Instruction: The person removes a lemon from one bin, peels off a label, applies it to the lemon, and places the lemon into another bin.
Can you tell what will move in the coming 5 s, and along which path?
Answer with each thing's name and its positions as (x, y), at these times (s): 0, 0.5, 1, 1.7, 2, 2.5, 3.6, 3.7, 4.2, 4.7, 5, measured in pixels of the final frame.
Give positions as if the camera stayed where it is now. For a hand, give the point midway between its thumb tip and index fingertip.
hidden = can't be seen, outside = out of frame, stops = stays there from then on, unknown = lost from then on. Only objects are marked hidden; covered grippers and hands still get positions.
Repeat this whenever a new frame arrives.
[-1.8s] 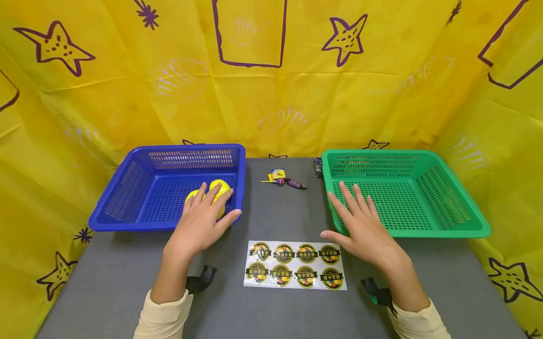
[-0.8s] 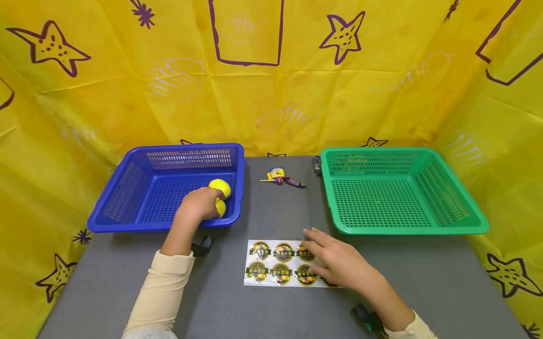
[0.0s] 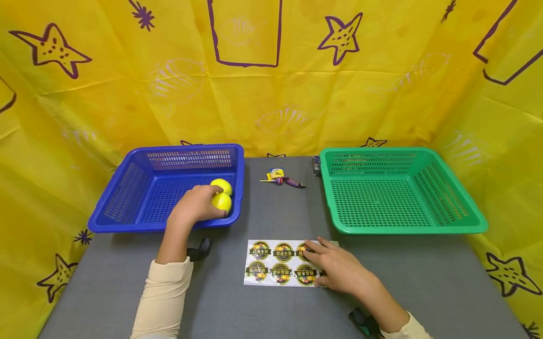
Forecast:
yellow lemon: (221, 202) (226, 192) (272, 213) (271, 211) (267, 210) (283, 210) stops
round black and gold sticker: (260, 250) (260, 250) (260, 250) (260, 250) (260, 250) (260, 250) (260, 250) (265, 249) (267, 252) (282, 220) (282, 204)
left hand: (220, 204) (228, 191) (271, 211) (271, 206) (270, 209) (284, 209) (261, 254) (260, 252) (261, 248) (276, 214) (276, 199)

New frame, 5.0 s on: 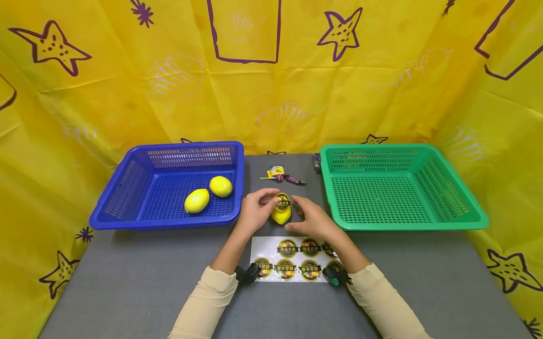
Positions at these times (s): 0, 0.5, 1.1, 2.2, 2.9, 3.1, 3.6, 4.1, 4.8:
yellow lemon: (281, 213) (281, 212) (282, 213) (283, 217) (282, 216) (281, 215) (285, 215) (284, 212) (327, 164)
round black and gold sticker: (282, 202) (282, 204) (283, 207) (282, 207) (281, 207) (280, 207) (286, 208) (287, 209) (333, 159)
left hand: (276, 196) (274, 197) (275, 203) (276, 206) (274, 205) (272, 206) (270, 207) (270, 210) (271, 212)
right hand: (286, 212) (276, 211) (276, 209) (279, 204) (282, 203) (283, 203) (288, 198) (276, 212) (321, 162)

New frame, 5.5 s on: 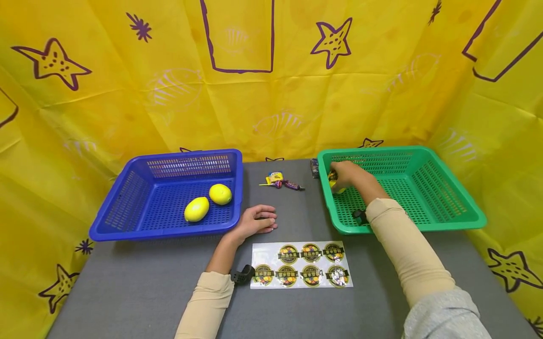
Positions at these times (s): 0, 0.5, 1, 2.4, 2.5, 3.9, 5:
yellow lemon: (220, 194) (220, 194) (220, 194) (222, 194) (222, 194) (225, 172) (287, 209)
left hand: (271, 217) (271, 216) (271, 217) (227, 191) (223, 194) (223, 171) (286, 208)
right hand: (329, 182) (330, 181) (337, 177) (317, 227) stops

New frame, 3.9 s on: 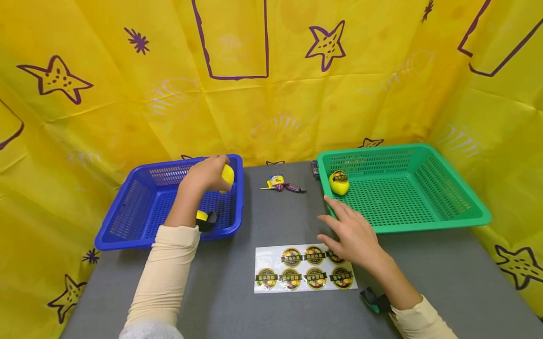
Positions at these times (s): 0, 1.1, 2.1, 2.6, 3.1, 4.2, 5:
yellow lemon: (226, 177) (288, 212) stops
round black and gold sticker: (291, 257) (291, 257) (291, 257) (291, 257) (294, 258) (287, 208) (287, 209)
left hand: (224, 176) (288, 211) (287, 258) (288, 260) (288, 259) (280, 204) (280, 208)
right hand: (316, 230) (316, 230) (317, 228) (304, 257) (309, 269) (294, 208) (286, 204)

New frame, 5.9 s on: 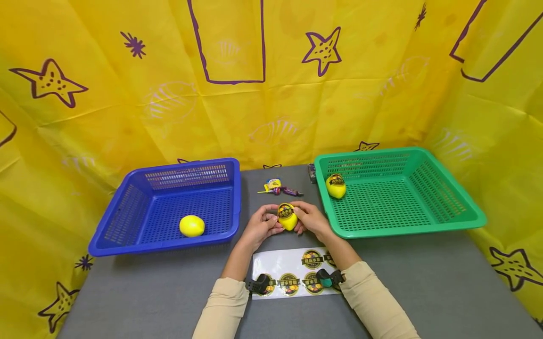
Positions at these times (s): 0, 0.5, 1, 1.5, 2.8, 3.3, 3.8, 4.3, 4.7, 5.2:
yellow lemon: (287, 218) (289, 214) (289, 216) (340, 174) (354, 184) stops
yellow lemon: (192, 226) (192, 226) (192, 226) (192, 226) (192, 226) (192, 226) (192, 226) (193, 222) (198, 216) (253, 201)
round black and gold sticker: (285, 211) (290, 212) (292, 215) (345, 170) (352, 178) stops
left hand: (275, 214) (277, 217) (277, 217) (278, 218) (279, 219) (285, 225) (205, 206) (197, 225) (205, 212) (260, 201)
right hand: (290, 208) (282, 208) (284, 216) (336, 175) (353, 177) (327, 211) (321, 217) stops

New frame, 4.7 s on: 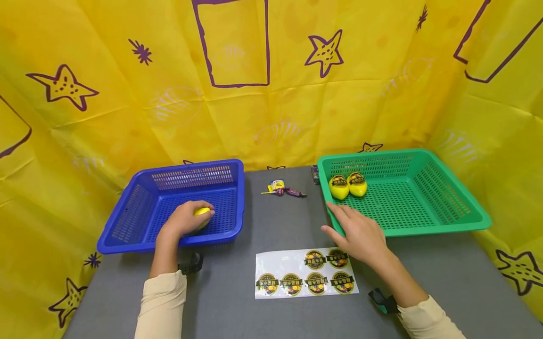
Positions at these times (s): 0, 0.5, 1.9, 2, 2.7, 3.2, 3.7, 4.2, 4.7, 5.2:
yellow lemon: (202, 216) (255, 200) (297, 220) stops
round black and gold sticker: (315, 260) (315, 260) (315, 260) (315, 260) (315, 260) (315, 260) (315, 258) (310, 256) (295, 219) (291, 213)
left hand: (209, 212) (262, 200) (302, 219) (302, 222) (302, 224) (315, 264) (315, 264) (311, 260) (290, 218) (283, 209)
right hand: (323, 217) (323, 217) (323, 217) (323, 217) (321, 260) (329, 268) (329, 269) (330, 267) (310, 252) (293, 210)

